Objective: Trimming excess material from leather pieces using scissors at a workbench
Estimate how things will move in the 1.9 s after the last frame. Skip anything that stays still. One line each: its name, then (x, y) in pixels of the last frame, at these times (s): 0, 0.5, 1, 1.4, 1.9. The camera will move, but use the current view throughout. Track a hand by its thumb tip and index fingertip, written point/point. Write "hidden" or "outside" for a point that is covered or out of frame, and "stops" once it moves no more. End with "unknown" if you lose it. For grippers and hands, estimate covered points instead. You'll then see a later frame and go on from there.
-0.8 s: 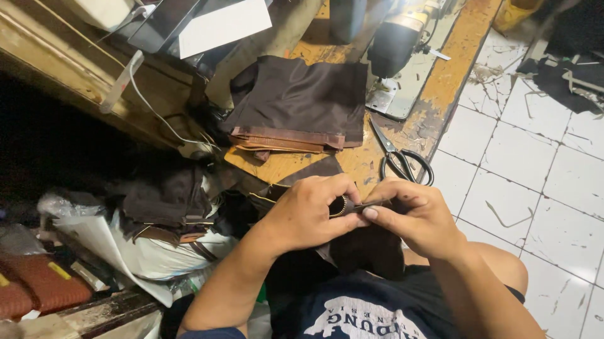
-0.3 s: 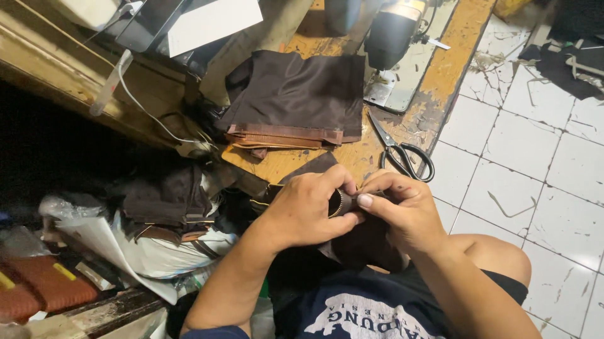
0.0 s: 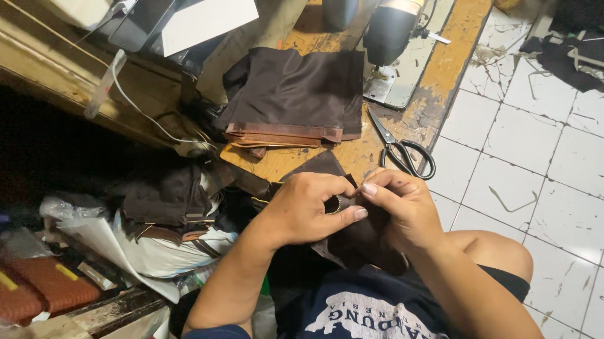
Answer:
black-handled scissors: (397, 148) (397, 148) (399, 153) (408, 189) (401, 196)
left hand: (363, 213)/(353, 200) (346, 197)/(346, 200) (336, 183)/(336, 183) (336, 175)/(337, 171) (346, 184)/(346, 179)
right hand: (366, 189)/(367, 195) (388, 162)/(389, 166) (403, 177)/(417, 167) (398, 207)/(416, 191) (394, 209)/(419, 180)

